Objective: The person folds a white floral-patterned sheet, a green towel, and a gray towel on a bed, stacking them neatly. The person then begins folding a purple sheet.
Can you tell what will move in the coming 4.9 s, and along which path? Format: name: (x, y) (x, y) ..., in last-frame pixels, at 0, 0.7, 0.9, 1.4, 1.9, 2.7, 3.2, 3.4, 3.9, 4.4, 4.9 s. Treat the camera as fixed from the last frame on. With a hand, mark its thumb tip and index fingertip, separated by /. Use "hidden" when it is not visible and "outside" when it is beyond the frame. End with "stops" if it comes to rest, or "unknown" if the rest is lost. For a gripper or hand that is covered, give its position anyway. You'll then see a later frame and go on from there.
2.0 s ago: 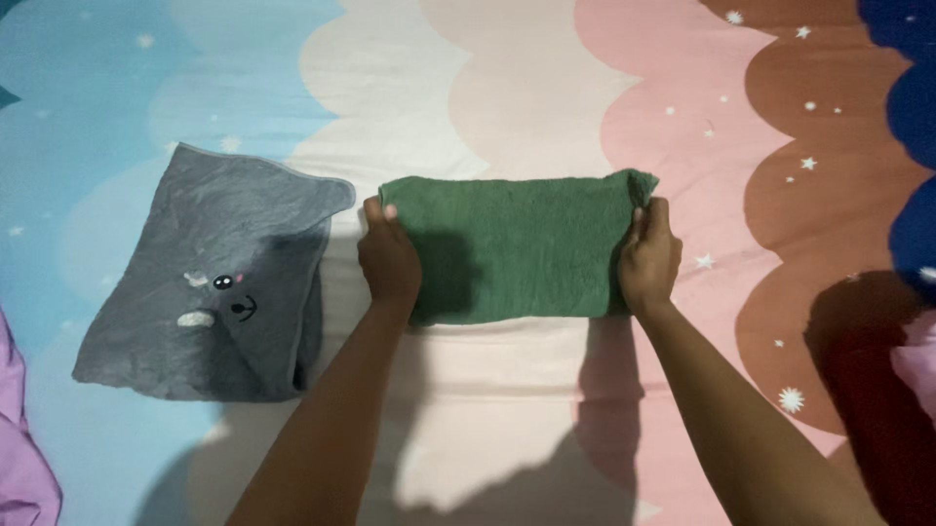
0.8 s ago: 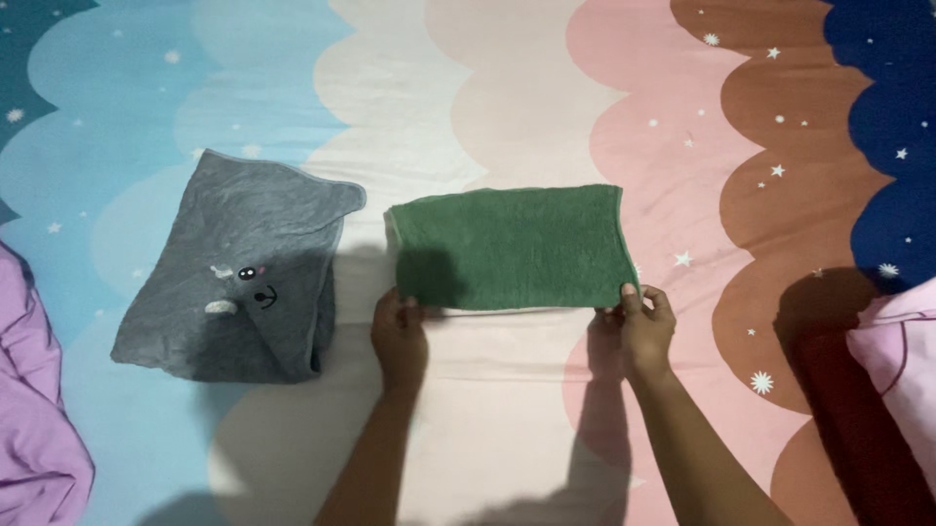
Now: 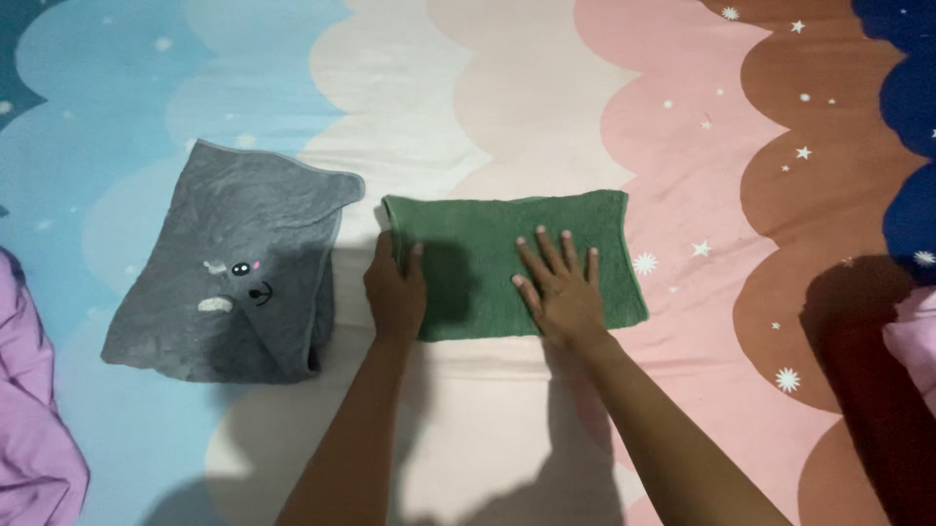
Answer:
green towel: (512, 266) (505, 269) (499, 272) (514, 280) (457, 281) (471, 322) (465, 320) (461, 318) (519, 317) (771, 349) outside
left hand: (415, 253)/(399, 245) (484, 291)/(439, 242) (561, 369)/(534, 281) (583, 347)/(578, 289) (512, 328)/(496, 312) (432, 332)/(454, 328) (417, 324)/(399, 334) (433, 318)/(406, 341) (460, 304)/(440, 302) (640, 292)/(649, 271) outside
right hand: (514, 279)/(520, 240) (555, 246)/(596, 216) (569, 261)/(607, 267) (593, 252)/(589, 242) (470, 241)/(484, 205) (507, 278)/(541, 275) (514, 267)/(529, 261) (508, 264)/(532, 256) (573, 283)/(572, 271) (834, 349)/(825, 331) outside

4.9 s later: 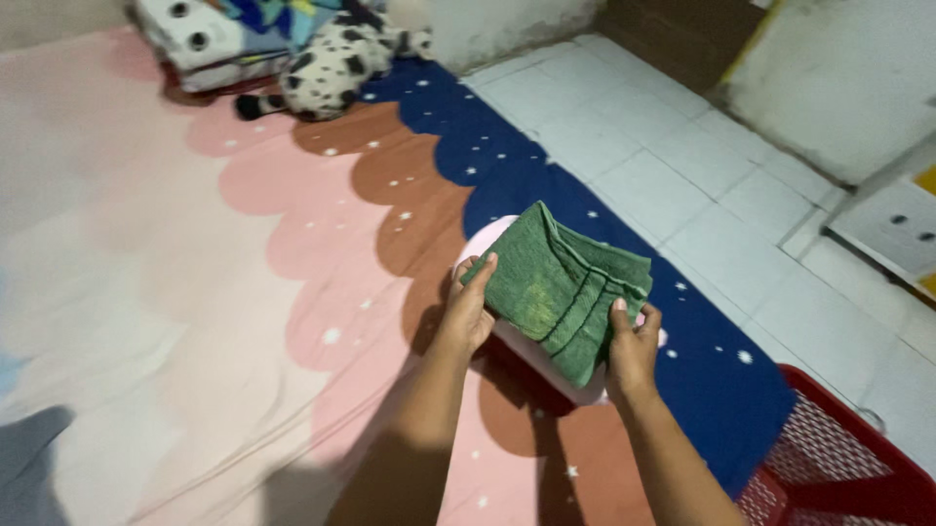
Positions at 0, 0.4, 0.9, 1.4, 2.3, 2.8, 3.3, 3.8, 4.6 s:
green towel: (559, 292) (586, 306) (576, 303) (566, 305) (511, 343) stops
gray towel with animal face: (29, 475) (29, 475) (29, 475) (29, 475) (29, 475) (29, 475) (10, 498) outside (69, 481)
left hand: (491, 258)/(486, 256) (520, 266)/(494, 262) (574, 304)/(575, 263) (567, 307)/(561, 267) (279, 399)/(251, 361) outside/(25, 520) outside outside outside
right hand: (620, 302)/(628, 299) (616, 327)/(661, 318) (570, 324)/(596, 291) (564, 329)/(587, 296) (327, 338)/(344, 291) (92, 480)/(105, 424) outside outside outside

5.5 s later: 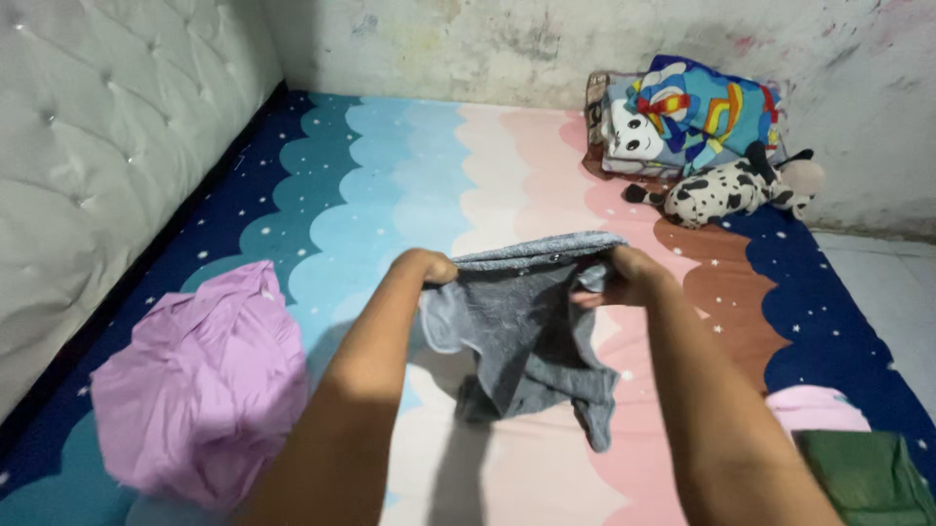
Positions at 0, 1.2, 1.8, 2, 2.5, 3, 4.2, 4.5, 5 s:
gray towel with animal face: (524, 324) (531, 255) (511, 327) (509, 331) (512, 331) (521, 328) (531, 290) (535, 266) (533, 257)
left hand: (454, 274)/(447, 273) (441, 245)/(457, 225) (427, 363)/(415, 340) (430, 340)/(420, 334) (441, 308)/(433, 308) (475, 294)/(469, 282) (432, 316)/(426, 317) (432, 263)/(424, 263) (440, 231)/(441, 221)
right hand: (594, 248)/(579, 267) (610, 261)/(613, 254) (601, 364)/(598, 345) (595, 347)/(595, 336) (603, 323)/(609, 317) (594, 291)/(595, 295) (632, 335)/(620, 329) (647, 276)/(634, 266) (634, 263)/(628, 246)

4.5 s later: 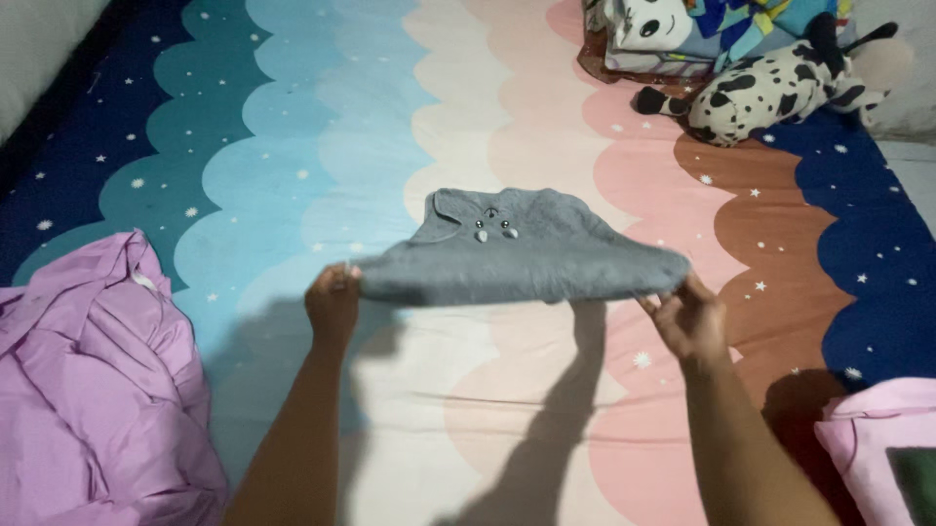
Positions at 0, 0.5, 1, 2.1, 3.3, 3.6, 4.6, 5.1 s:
gray towel with animal face: (512, 260) (508, 249) (545, 116) (507, 341) (517, 377) (512, 327) (506, 343) (508, 295)
left hand: (356, 269)/(345, 267) (356, 225)/(360, 206) (334, 24)/outside (370, 438)/(358, 429) (413, 260)/(394, 249) (404, 216)/(389, 199) (414, 452)/(451, 400) (380, 304)/(380, 305)
right hand: (682, 274)/(661, 257) (665, 261)/(653, 230) (807, 26)/(817, 16) (671, 459)/(658, 452) (610, 271)/(623, 276) (632, 224)/(643, 214) (581, 481)/(561, 409) (644, 322)/(639, 334)

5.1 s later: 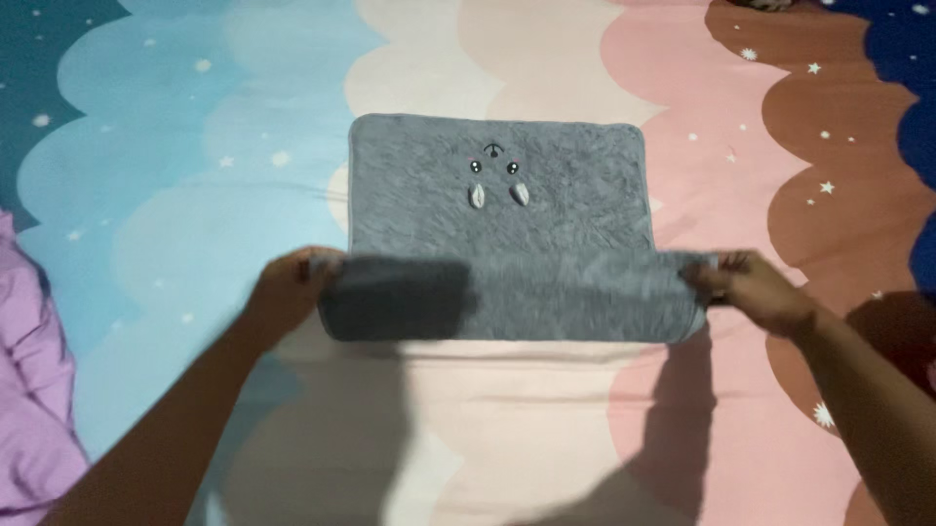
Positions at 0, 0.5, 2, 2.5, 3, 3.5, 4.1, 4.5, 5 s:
gray towel with animal face: (507, 241) (500, 165) (491, 324) (495, 321) (500, 314) (477, 314) (443, 303) (425, 301) (425, 305)
left hand: (335, 263)/(337, 263) (327, 55)/(322, 87) (364, 350)/(337, 309) (379, 232)/(378, 220) (396, 199)/(397, 184) (570, 397)/(545, 315) (552, 383)/(533, 349) (431, 378)/(461, 371) (459, 367)/(436, 368)
right hand: (690, 269)/(680, 284) (671, 87)/(670, 107) (592, 356)/(645, 319) (624, 263)/(626, 246) (626, 255)/(641, 248) (610, 279)/(637, 297) (570, 230)/(564, 236) (486, 218)/(482, 231) (473, 245)/(480, 223)

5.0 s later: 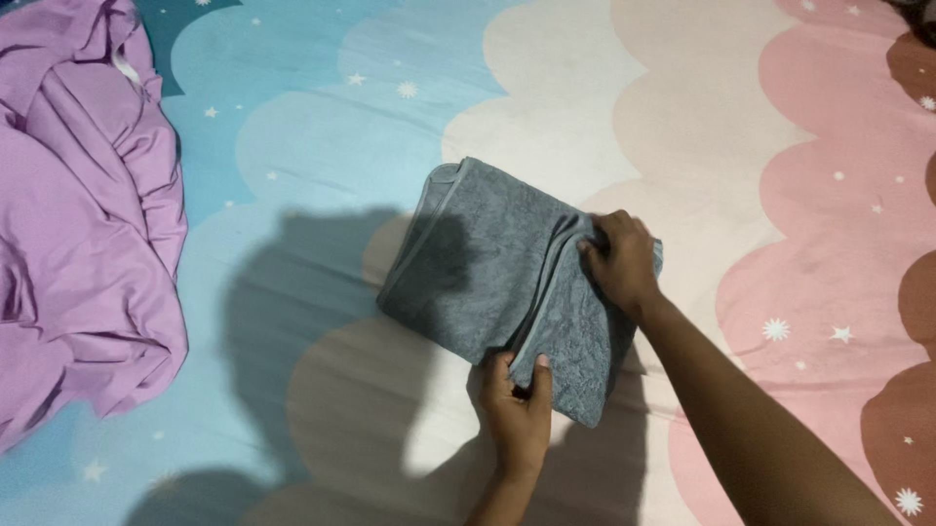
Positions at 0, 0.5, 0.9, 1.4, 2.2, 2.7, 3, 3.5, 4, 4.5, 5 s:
gray towel with animal face: (519, 288) (514, 285) (529, 310) (542, 404) (528, 330) (529, 330) (530, 338) (694, 401) outside outside outside
left hand: (549, 357)/(524, 352) (579, 416)/(570, 340) (530, 440)/(547, 379) (454, 524)/(516, 481) (461, 323)/(425, 304) (478, 331)/(451, 293) (474, 361)/(451, 362) (618, 376)/(609, 325) outside outside outside
right hand: (580, 241)/(591, 221) (569, 240)/(605, 222) (614, 301)/(642, 310) (609, 468)/(622, 415) (624, 296)/(630, 290) (570, 301)/(599, 265) (581, 314)/(619, 320) (803, 423)/(766, 413) outside outside outside

